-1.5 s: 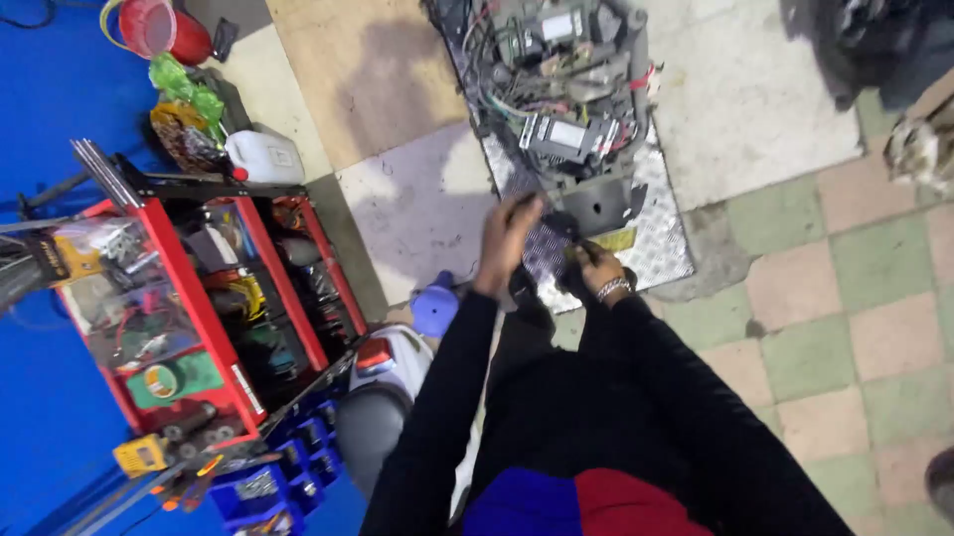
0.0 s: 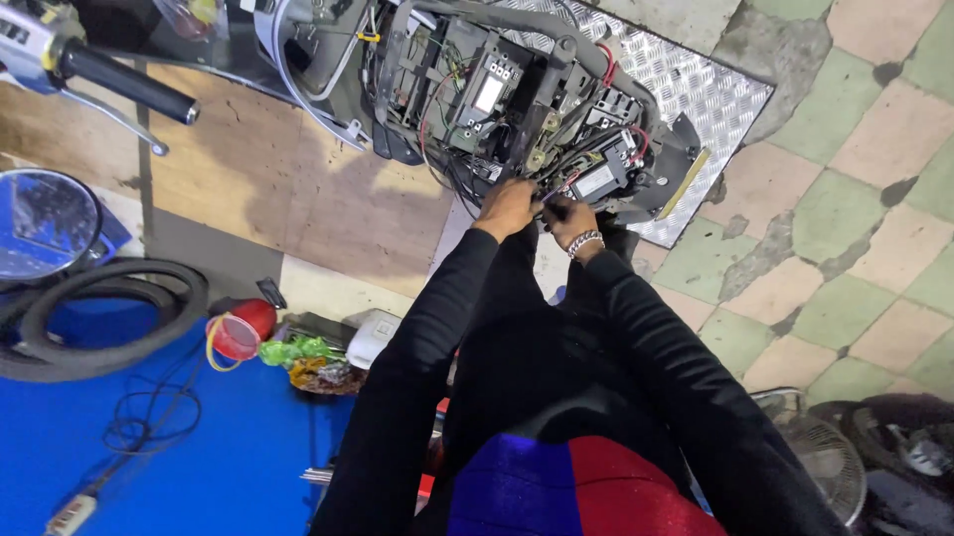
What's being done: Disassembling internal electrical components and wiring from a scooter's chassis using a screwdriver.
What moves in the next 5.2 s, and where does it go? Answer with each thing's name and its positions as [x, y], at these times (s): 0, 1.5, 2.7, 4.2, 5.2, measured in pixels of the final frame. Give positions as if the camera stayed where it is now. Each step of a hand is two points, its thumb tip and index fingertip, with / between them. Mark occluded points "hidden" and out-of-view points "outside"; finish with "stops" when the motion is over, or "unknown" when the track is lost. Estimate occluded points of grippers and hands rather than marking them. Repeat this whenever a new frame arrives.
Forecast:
black and silver controller with red cable: [599, 176] [606, 172] [616, 159] stops
bundle of black and coloured wires: [484, 191] [504, 188] [534, 175] [516, 179] [524, 180]
left hand: [542, 205]/[536, 190] [555, 198]/[550, 159] [566, 171]/[556, 160] [559, 187]/[556, 167] [584, 177]/[576, 168]
right hand: [541, 210]/[545, 201] [563, 224]/[566, 195] [587, 214]/[582, 169] [604, 206]/[600, 167] [606, 209]/[598, 172]

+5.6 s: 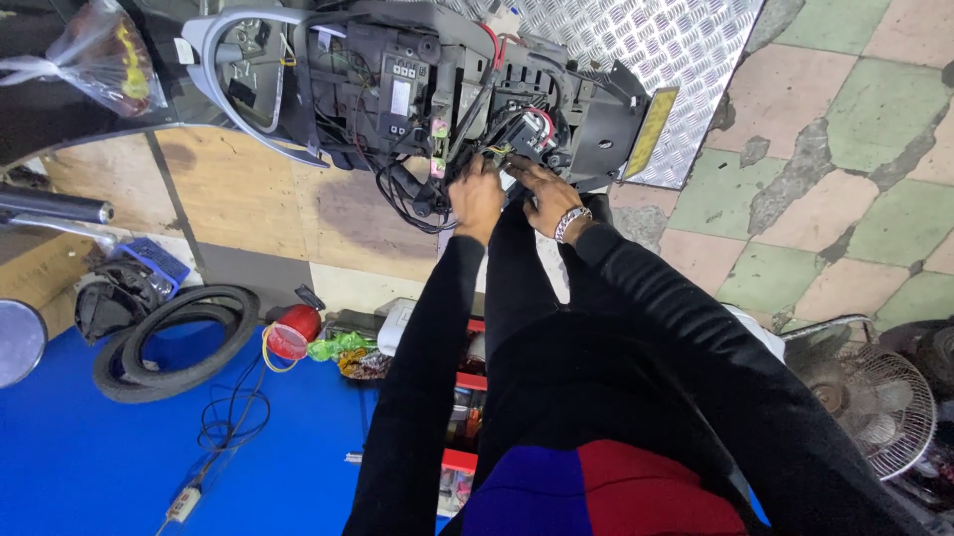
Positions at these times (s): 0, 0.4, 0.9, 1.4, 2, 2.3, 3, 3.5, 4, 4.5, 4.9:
left hand: [493, 175]/[488, 174] [463, 176]/[462, 169] [454, 188]/[449, 174] [447, 169]/[433, 162] [463, 199]/[456, 204] [462, 197]/[456, 192] [498, 157]/[489, 149] [502, 163]/[501, 155] [507, 164]/[501, 140] [507, 173]/[499, 156] [495, 151]/[487, 148]
right hand: [524, 205]/[504, 171] [524, 206]/[504, 177] [521, 208]/[503, 178] [524, 209]/[505, 180] [526, 209]/[507, 179] [530, 210]/[512, 182] [530, 210]/[507, 182] [528, 211]/[512, 190] [544, 213]/[521, 176] [533, 222]/[518, 168] [515, 223]/[502, 161]

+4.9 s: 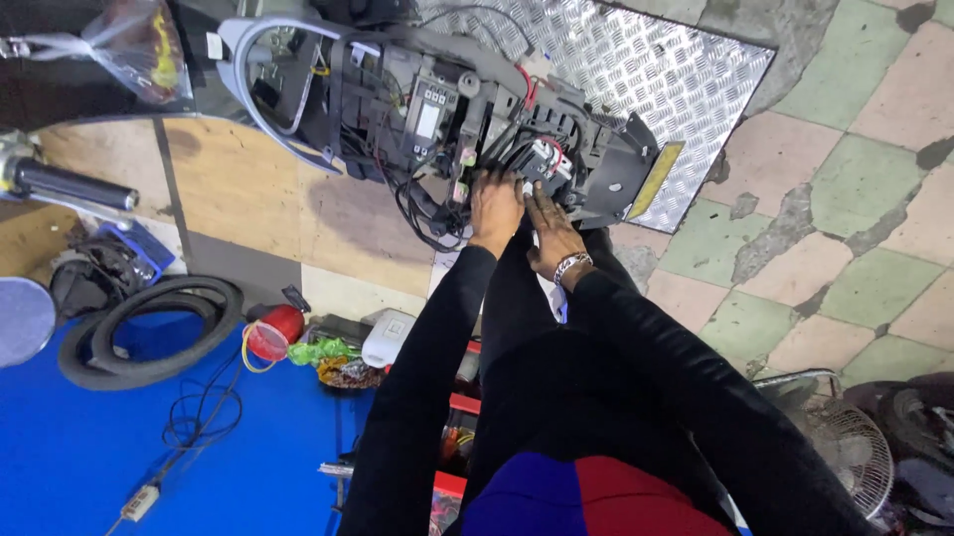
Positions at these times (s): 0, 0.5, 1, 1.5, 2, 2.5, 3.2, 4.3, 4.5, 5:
grey controller box with white label: [429, 116] [429, 116] [429, 116] [429, 116] [429, 116] [429, 116] [429, 116] [433, 117] [398, 122] [332, 167]
bundle of black and coloured wires: [444, 214] [449, 214] [436, 222] [436, 222] [424, 214] [437, 220] [436, 224] [451, 227] stops
left hand: [519, 182]/[512, 178] [529, 197]/[513, 169] [367, 200]/[363, 201] [327, 139]/[327, 147] [377, 153]/[374, 145] [398, 166]/[395, 162] [367, 164]/[368, 160] [448, 163]/[414, 117] [401, 162]/[386, 118] [335, 210]/[326, 169]
right hand: [531, 251]/[525, 192] [533, 253]/[526, 193] [439, 222]/[432, 193] [374, 226]/[377, 208] [383, 225]/[385, 217] [388, 240]/[391, 230] [376, 234]/[380, 224] [384, 253]/[391, 246] [389, 252]/[398, 244] [364, 236]/[380, 227]

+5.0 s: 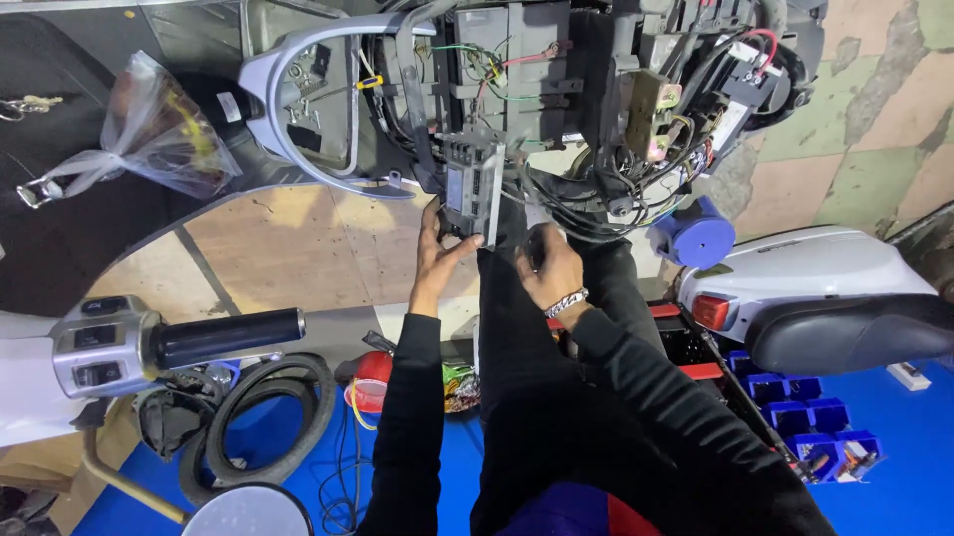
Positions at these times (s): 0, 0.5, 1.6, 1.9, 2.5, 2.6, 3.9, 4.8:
grey controller box with white label: [470, 186] [513, 226] [566, 247] [535, 243] [482, 254] [470, 254] [318, 102] [318, 92]
bundle of black and coloured wires: [596, 211] [596, 211] [596, 211] [596, 211] [596, 211] [596, 211] [596, 211] [586, 184]
left hand: [483, 237]/[443, 194] [522, 287]/[476, 230] [479, 196]/[462, 179] [480, 241]/[490, 235] [501, 292]/[475, 280] [510, 284]/[477, 276] [336, 121]/[311, 133] [671, 216]/[660, 196]
right hand: [520, 253]/[532, 236] [502, 249]/[528, 219] [562, 263]/[571, 242] [535, 262]/[539, 232] [494, 257]/[507, 242] [478, 261]/[497, 246] [524, 262]/[537, 258] [664, 285]/[663, 267]

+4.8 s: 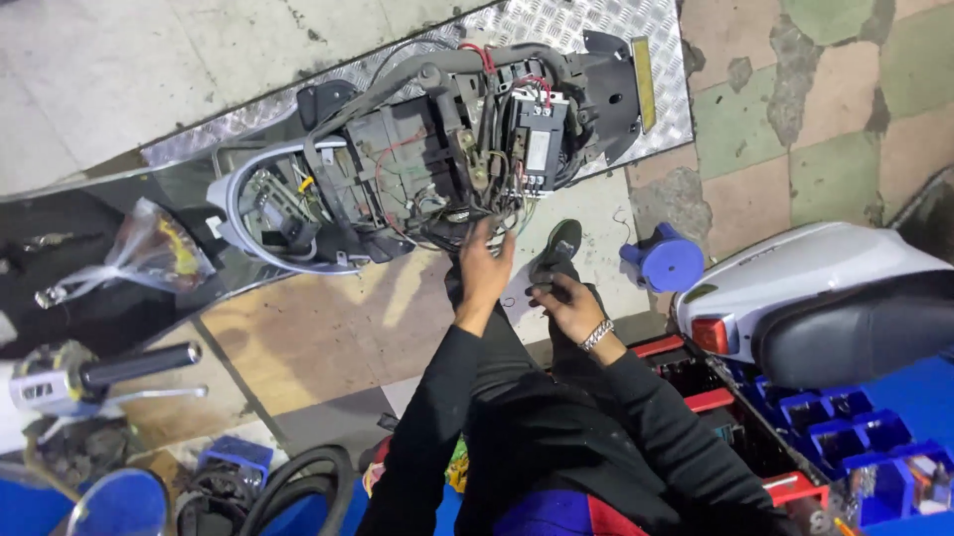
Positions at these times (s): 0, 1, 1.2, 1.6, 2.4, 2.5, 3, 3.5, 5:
small black plastic terminal cover: hidden hidden hidden hidden [584, 170] [584, 175] [584, 194] [557, 193] [539, 176]
left hand: [513, 232]/[500, 218] [517, 142]/[499, 149] [511, 136]/[484, 130] [482, 221]/[468, 218] [551, 207]/[552, 217] [548, 211]/[547, 216] [522, 202]/[510, 189] [555, 203]/[542, 200] [550, 179]/[519, 175]
right hand: [521, 290]/[535, 279] [570, 158]/[561, 136] [571, 109]/[559, 85] [557, 120]/[559, 100] [580, 187]/[587, 155] [581, 204]/[586, 151] [585, 217]/[593, 173] [550, 204]/[559, 184] [552, 175]/[554, 165]

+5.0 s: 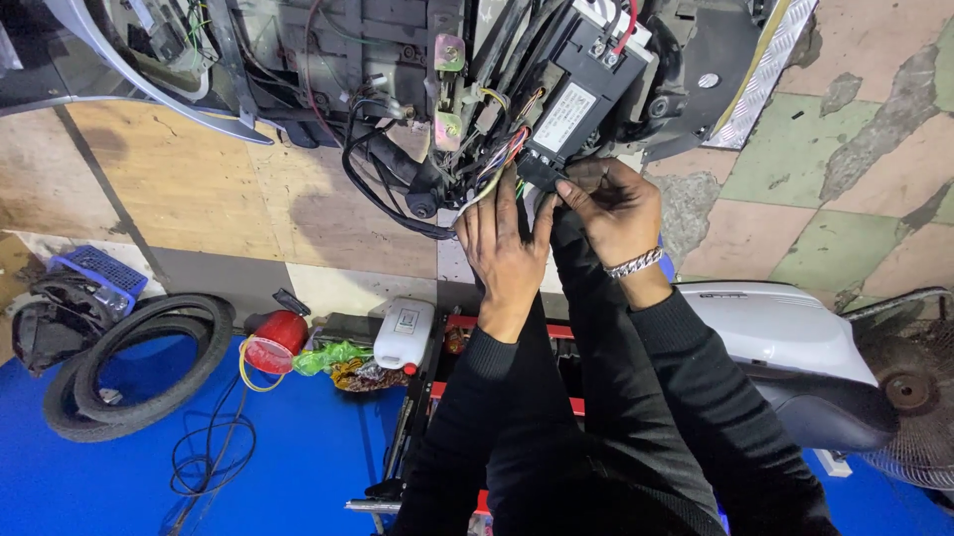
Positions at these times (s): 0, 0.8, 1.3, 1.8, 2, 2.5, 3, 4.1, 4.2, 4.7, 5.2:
black and silver controller with red cable: [578, 98] [577, 99] [591, 95] [601, 84] [602, 82] [598, 86] [598, 119] [510, 310] [468, 322] [296, 138] [248, 97]
small black plastic terminal cover: [541, 173] [539, 164] [553, 167] [561, 161] [562, 160] [566, 159] [556, 193] hidden hidden hidden hidden
bundle of black and coloured wires: [440, 186] [444, 183] [450, 179] [446, 169] [445, 168] [444, 173] [447, 182] [394, 219] [383, 216] [408, 126] [402, 114]
left hand: [554, 196]/[511, 168] [553, 184]/[507, 164] [530, 189]/[508, 173] [543, 161]/[527, 154] [547, 154]/[524, 154] [549, 154]/[521, 164] [509, 220]/[503, 204] [461, 337]/[466, 306] [439, 344]/[445, 312] [323, 190]/[332, 147] [262, 126]/[267, 104]
right hand: [560, 182]/[571, 167] [549, 172]/[586, 147] [553, 162]/[576, 145] [561, 170]/[581, 135] [565, 158]/[582, 136] [561, 160]/[583, 128] [544, 198]/[575, 154] [510, 355]/[537, 333] [484, 370]/[556, 353] [316, 207]/[371, 176] [364, 230]/[379, 176]

